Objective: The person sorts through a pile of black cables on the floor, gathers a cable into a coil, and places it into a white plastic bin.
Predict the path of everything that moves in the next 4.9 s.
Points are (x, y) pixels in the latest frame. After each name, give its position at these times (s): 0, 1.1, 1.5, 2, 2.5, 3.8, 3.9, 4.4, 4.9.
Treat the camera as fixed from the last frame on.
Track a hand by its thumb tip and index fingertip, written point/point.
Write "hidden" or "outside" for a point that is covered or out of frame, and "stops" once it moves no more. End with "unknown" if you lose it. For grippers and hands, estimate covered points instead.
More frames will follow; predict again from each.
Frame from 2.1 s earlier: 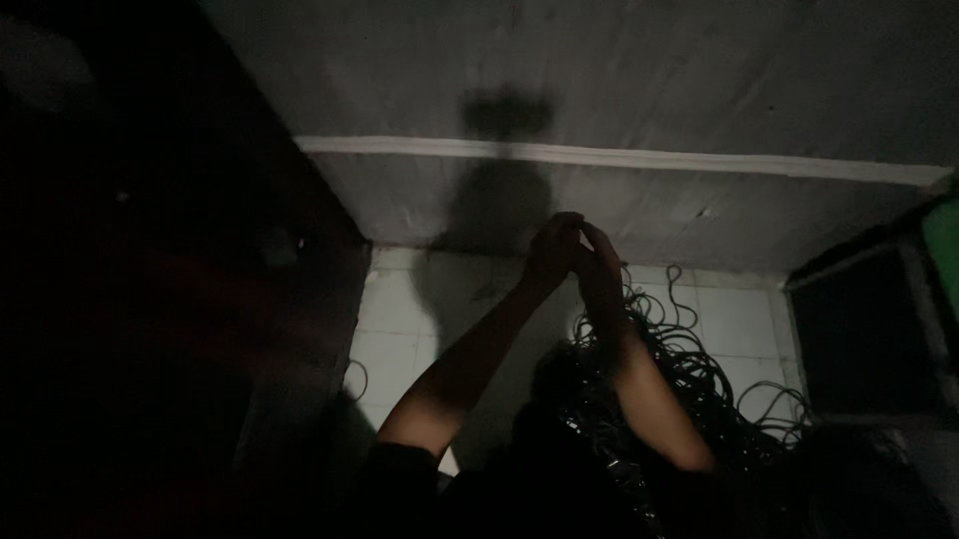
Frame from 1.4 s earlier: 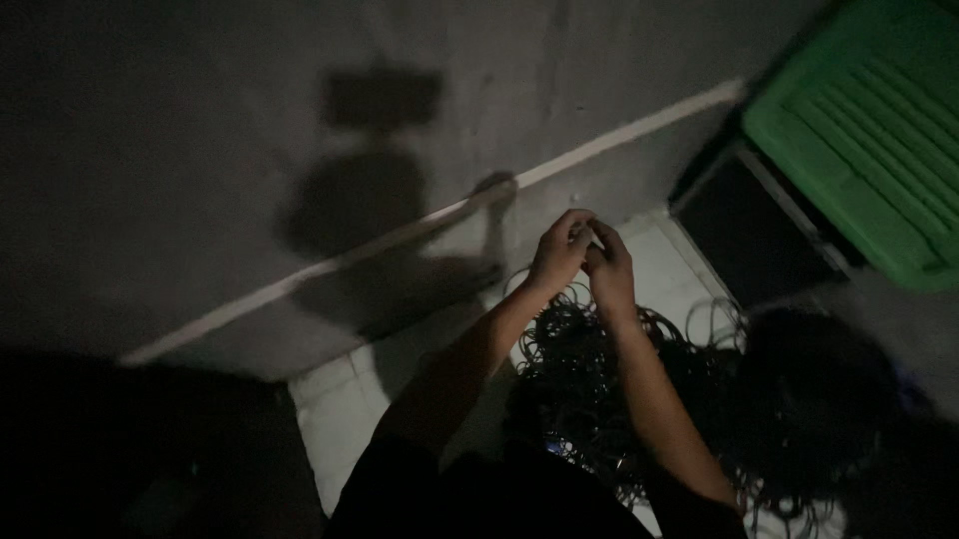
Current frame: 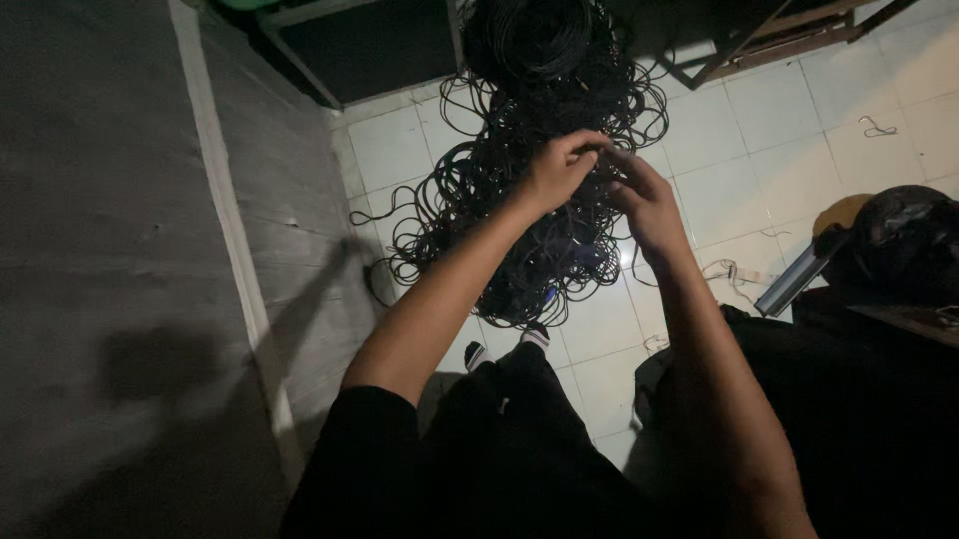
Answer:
left hand: (594, 155)/(609, 140) (560, 208)/(562, 200) (561, 233)/(555, 210) (552, 255)/(554, 242) (538, 290)/(536, 282) (597, 160)/(599, 133) (598, 157)/(600, 128) (567, 176)/(567, 160) (549, 240)/(544, 235)
right hand: (612, 186)/(605, 148) (580, 217)/(582, 200) (578, 216)/(595, 193) (572, 228)/(584, 204) (563, 214)/(573, 212) (579, 195)/(581, 195) (582, 187)/(586, 187) (588, 172)/(596, 158) (580, 176)/(594, 162)

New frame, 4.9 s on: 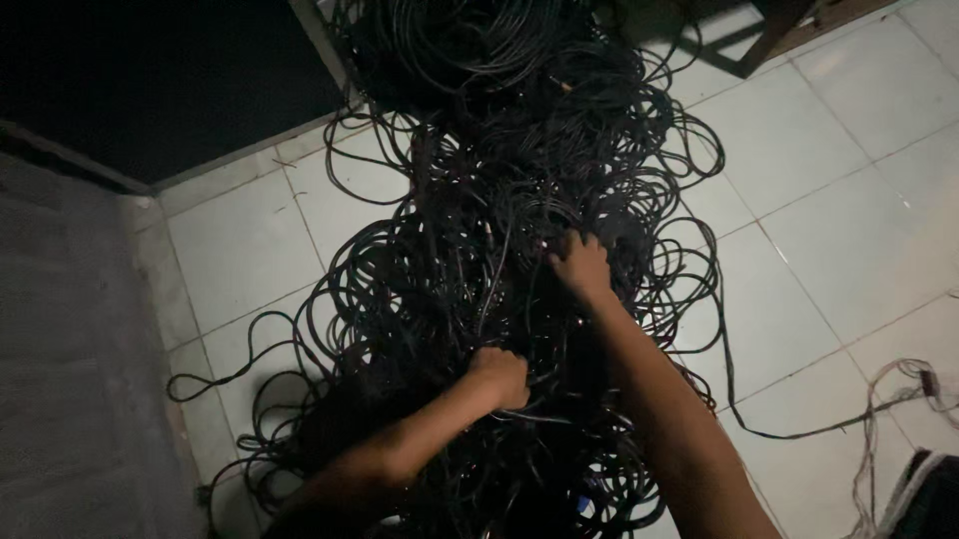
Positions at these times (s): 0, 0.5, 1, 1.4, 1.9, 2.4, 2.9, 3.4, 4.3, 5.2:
black cable: (547, 213) (551, 230) (542, 226) (550, 255) hidden hidden hidden hidden hidden hidden
left hand: (523, 389)/(512, 374) (531, 388)/(512, 348) (535, 344)/(524, 332) (566, 333)/(558, 333) unknown
right hand: (552, 261)/(569, 233) (570, 259)/(586, 252) (539, 244)/(543, 254) (607, 191)/(592, 201) unknown

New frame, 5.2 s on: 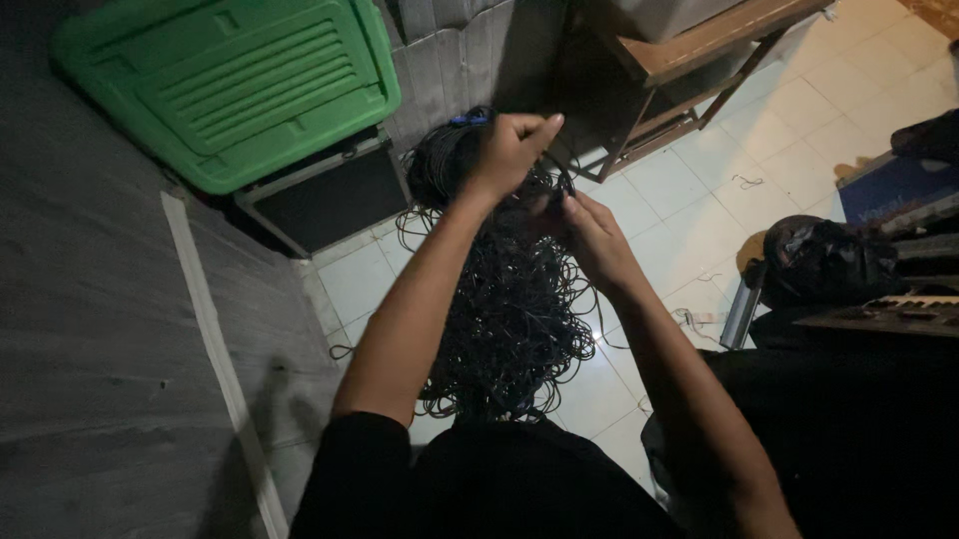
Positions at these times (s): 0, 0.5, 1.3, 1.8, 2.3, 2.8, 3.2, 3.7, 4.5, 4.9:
black cable: (563, 183) (580, 187) (608, 207) (579, 217) (652, 166) (633, 177) (569, 277) (607, 176) (560, 288) (567, 242)
left hand: (561, 116)/(538, 153) (563, 161)/(567, 187) (566, 170)/(552, 192) (563, 152)/(558, 183) (587, 205)/(597, 212) (565, 198)/(565, 208) (559, 170)/(549, 195) (550, 197)/(556, 214) (562, 213)/(548, 236) (532, 205)/(532, 236)
right hand: (570, 201)/(543, 210) (599, 181)/(566, 187) (600, 205)/(587, 214) (611, 218)/(563, 233) (690, 162)/(648, 152) (575, 182)/(607, 189) (569, 248)/(550, 282) (637, 167)/(590, 161) (544, 266)/(553, 288) (586, 232)/(550, 250)

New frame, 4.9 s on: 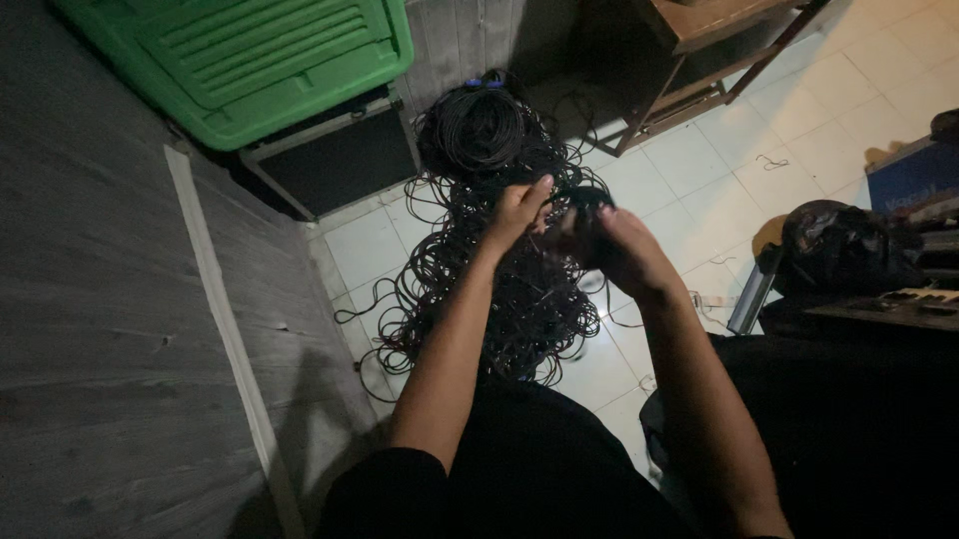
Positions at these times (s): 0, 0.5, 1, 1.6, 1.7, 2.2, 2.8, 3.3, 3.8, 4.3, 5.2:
black cable: (584, 222) (649, 160) (561, 262) (595, 239) (599, 238) (621, 221) (630, 261) (673, 193) (685, 195) (763, 195) (646, 203)
left hand: (549, 181)/(547, 213) (556, 203)/(555, 222) (562, 195)/(554, 220) (559, 185)/(558, 199) (561, 193)/(558, 204) (536, 183)/(519, 207) (491, 164)/(476, 192) (510, 204)/(480, 202) (508, 210)/(493, 227) (413, 221)/(422, 249) (501, 224)/(500, 208)
right hand: (609, 212)/(568, 228) (615, 165)/(625, 135) (557, 226)/(560, 255) (608, 205)/(578, 242) (613, 203)/(583, 241) (648, 187)/(608, 218) (618, 232)/(621, 271) (650, 189)/(658, 205) (658, 186)/(671, 202) (745, 188)/(753, 208) (671, 171)/(638, 199)

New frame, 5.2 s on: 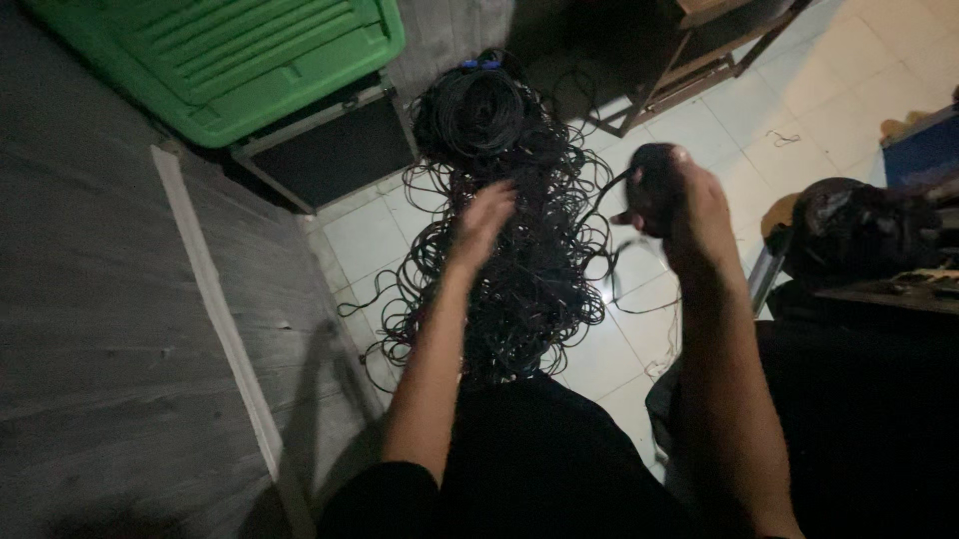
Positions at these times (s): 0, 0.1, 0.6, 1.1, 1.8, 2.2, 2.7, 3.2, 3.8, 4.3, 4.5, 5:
black cable: (653, 189) (635, 197) (715, 167) (728, 164) (600, 259) (640, 176) (625, 178) (602, 218) (590, 226) (627, 192) (611, 197) (692, 189)
left hand: (503, 211)/(502, 194) (581, 229)/(589, 200) (578, 243)/(580, 236) (547, 238)/(562, 242) (545, 210)/(549, 210) (563, 239)/(566, 231) (570, 208)/(556, 228) (538, 191)/(527, 215) (501, 167)/(514, 187) (585, 223)/(574, 229) (563, 206)/(555, 226) (427, 158)/(433, 183)
right hand: (680, 154)/(645, 184) (673, 144)/(632, 178) (792, 151)/(755, 123) (667, 165)/(721, 136) (614, 234)/(578, 266) (640, 180)/(625, 144) (591, 193)/(613, 187) (586, 234)/(596, 227) (580, 250)/(576, 225) (597, 205)/(607, 195) (575, 221)/(593, 188) (666, 205)/(683, 185)

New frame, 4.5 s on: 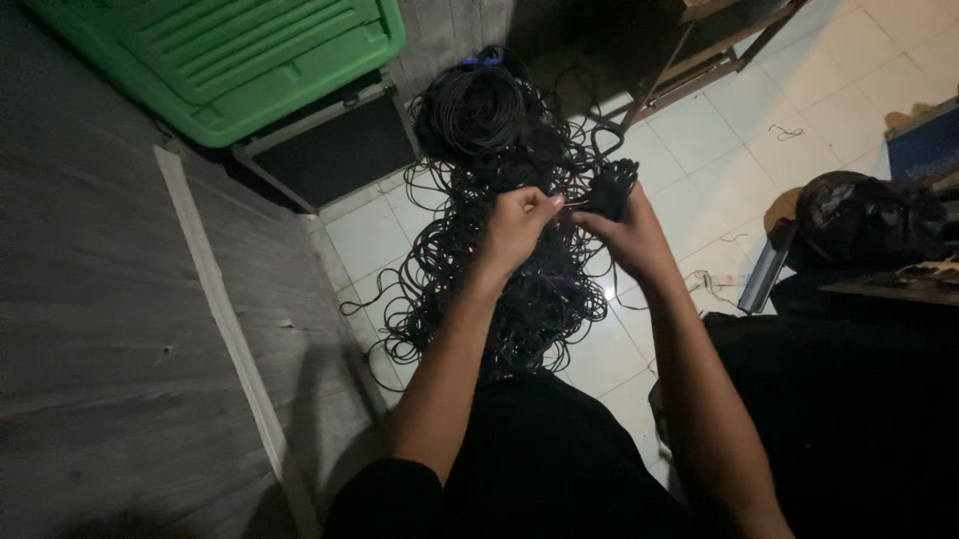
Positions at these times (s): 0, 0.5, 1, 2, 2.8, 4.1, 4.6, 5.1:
black cable: (610, 189) (691, 179) (792, 232) (699, 155) (598, 260) (617, 201) (580, 277) (601, 266)
left hand: (561, 198)/(553, 219) (424, 150)/(431, 176) (217, 203)/(237, 222) (625, 243)/(623, 215) (554, 189)/(557, 189) (581, 240)/(563, 226) (588, 225)/(550, 208) (602, 190)/(591, 207)
right hand: (574, 213)/(591, 180) (665, 196)/(682, 176) (770, 239)/(796, 236) (660, 161)/(691, 138) (615, 294)/(592, 285) (609, 211)/(603, 200) (582, 262)/(575, 265) (626, 253)/(569, 251)

